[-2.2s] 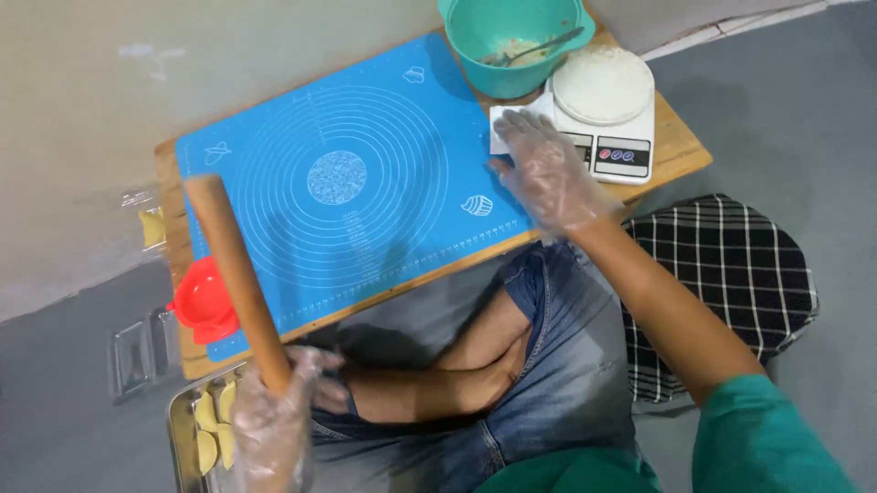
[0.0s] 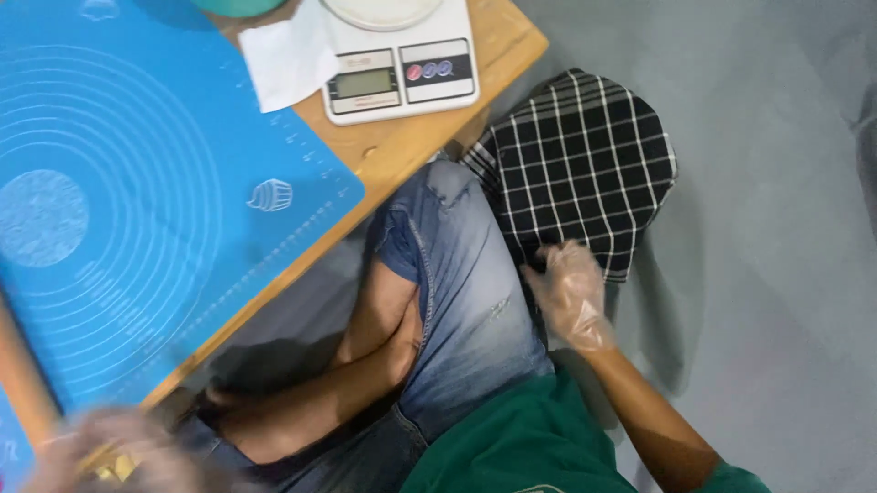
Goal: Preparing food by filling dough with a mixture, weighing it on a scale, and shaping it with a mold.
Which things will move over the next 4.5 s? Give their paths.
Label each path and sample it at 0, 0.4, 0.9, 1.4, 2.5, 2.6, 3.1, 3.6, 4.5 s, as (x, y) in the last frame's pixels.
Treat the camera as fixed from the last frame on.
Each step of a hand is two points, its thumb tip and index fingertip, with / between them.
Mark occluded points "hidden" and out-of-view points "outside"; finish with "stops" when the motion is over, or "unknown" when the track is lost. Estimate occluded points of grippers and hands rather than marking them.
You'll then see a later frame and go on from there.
black checkered cloth: (575, 171) (578, 170) (571, 153) (564, 129) (568, 140) stops
lump of yellow dough: hidden hidden hidden hidden hidden hidden (560, 189) (551, 190) (601, 145)
right hand: (519, 269)/(539, 257) (535, 292)/(548, 281) (612, 215)/(612, 204) (642, 123)/(646, 107) (532, 209)/(535, 208) (540, 209)/(541, 205) (547, 205)/(559, 182) (557, 204)/(561, 197) (579, 162)/(606, 127)

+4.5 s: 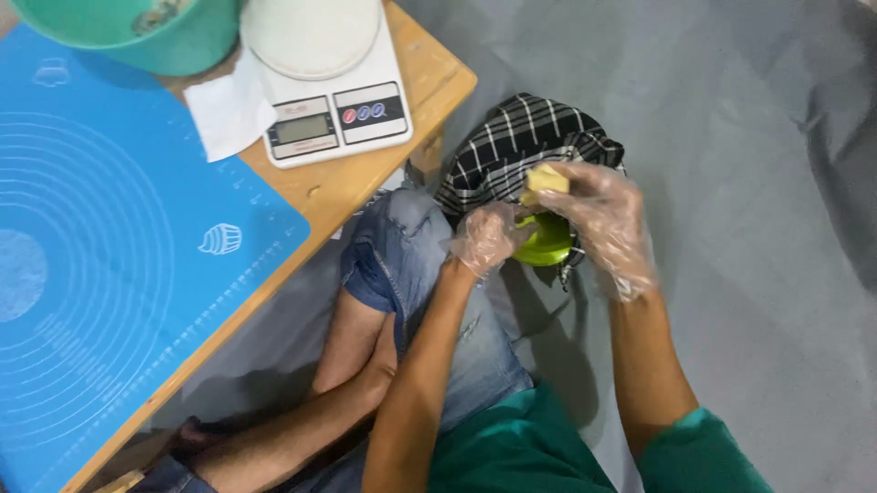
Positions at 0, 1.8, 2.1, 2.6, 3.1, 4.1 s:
lump of yellow dough: (545, 181) (372, 50) outside (314, 3) (308, 16) (324, 29)
left hand: (533, 228)/(525, 216) (305, 326)/(302, 320) (305, 327)/(301, 323) (309, 324)/(307, 322) (311, 324)/(308, 324) (323, 334)/(317, 333)
right hand: (526, 198)/(549, 163) (367, 66)/(366, 37) (341, 23)/(340, 3) (330, 22)/outside (326, 19)/(331, 3) (537, 239)/(549, 240)

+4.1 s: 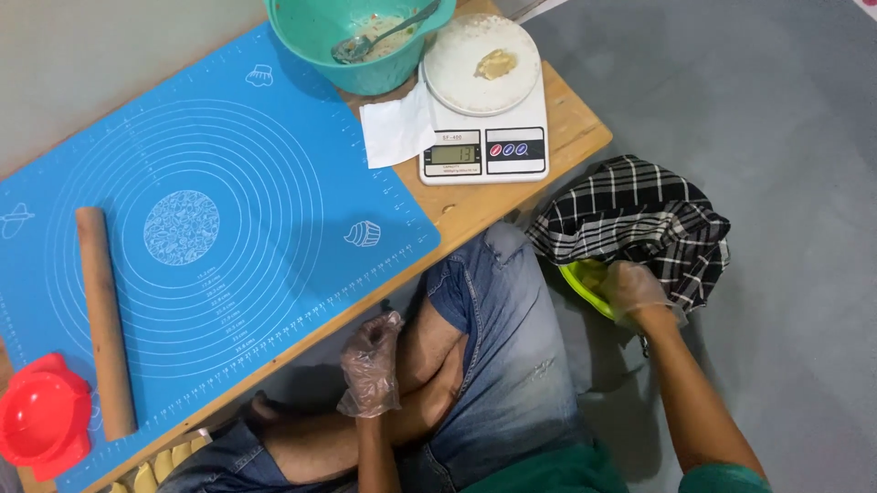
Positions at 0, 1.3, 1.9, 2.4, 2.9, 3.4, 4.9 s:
lump of yellow dough: hidden (573, 280) (554, 290) (471, 318) (473, 323) (476, 322) (487, 330)
small dough piece: hidden hidden hidden (608, 122) (489, 64) (503, 86) (503, 86)
left hand: (397, 323)/(390, 321) (588, 285)/(569, 258) (562, 294)/(550, 281) (470, 326)/(465, 311) (473, 331)/(469, 316) (476, 330)/(471, 315) (498, 340)/(488, 324)
right hand: (607, 286)/(618, 289) (575, 285)/(579, 274) (610, 251)/(607, 253) (607, 136)/(628, 118) (501, 66)/(500, 54) (527, 45)/(530, 37) (491, 338)/(495, 326)

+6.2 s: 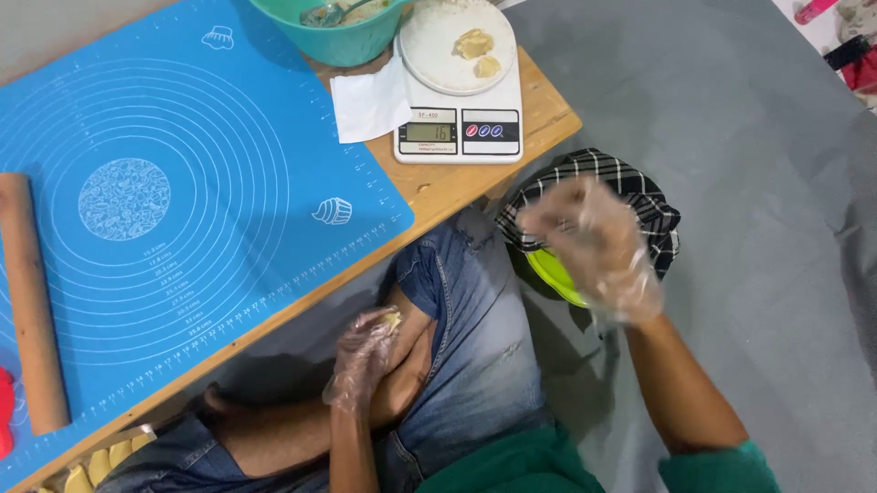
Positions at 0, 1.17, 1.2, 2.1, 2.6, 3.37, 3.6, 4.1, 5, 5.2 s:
lump of yellow dough: (391, 319) (404, 325) (407, 327) (439, 343) (411, 351) (406, 329) (406, 329) (422, 330) (435, 345) (394, 330)
left hand: (387, 335)/(390, 315) (401, 340)/(405, 318) (409, 347)/(414, 319) (450, 353)/(446, 339) (405, 357)/(410, 340) (407, 335)/(403, 325) (411, 334)/(407, 327) (416, 347)/(422, 320) (438, 352)/(431, 342) (403, 337)/(395, 325)
right hand: (522, 230)/(529, 224) (482, 218)/(478, 210) (478, 249)/(470, 238) (465, 359)/(454, 345) (471, 336)/(469, 325) (487, 54)/(488, 44) (499, 46)/(495, 37) (469, 310)/(460, 288) (481, 336)/(462, 326) (521, 292)/(505, 273)

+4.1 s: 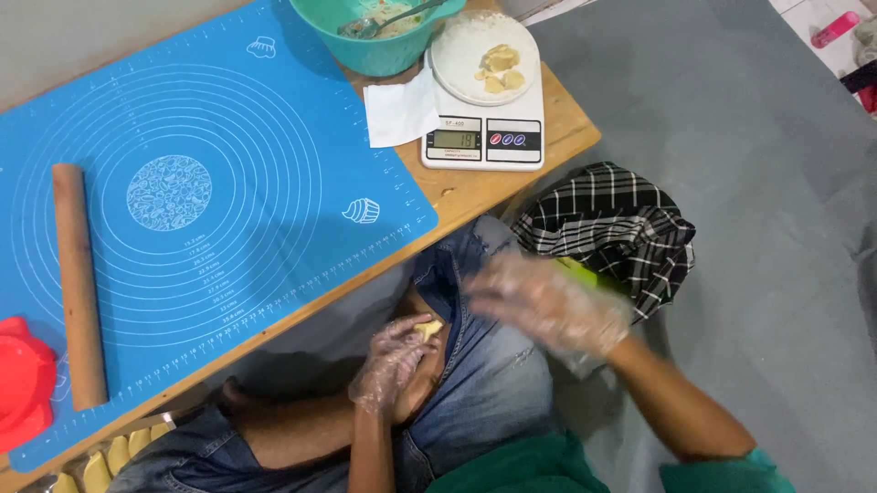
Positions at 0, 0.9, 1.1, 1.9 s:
lump of yellow dough: (429, 329) (442, 344) (400, 329) hidden
left hand: (422, 346)/(429, 319) (444, 351)/(437, 341) (409, 336)/(402, 324) (412, 330)/(408, 323)
right hand: (479, 307)/(471, 284) (488, 335)/(469, 325) (529, 292)/(514, 273) (526, 50)/(521, 45)

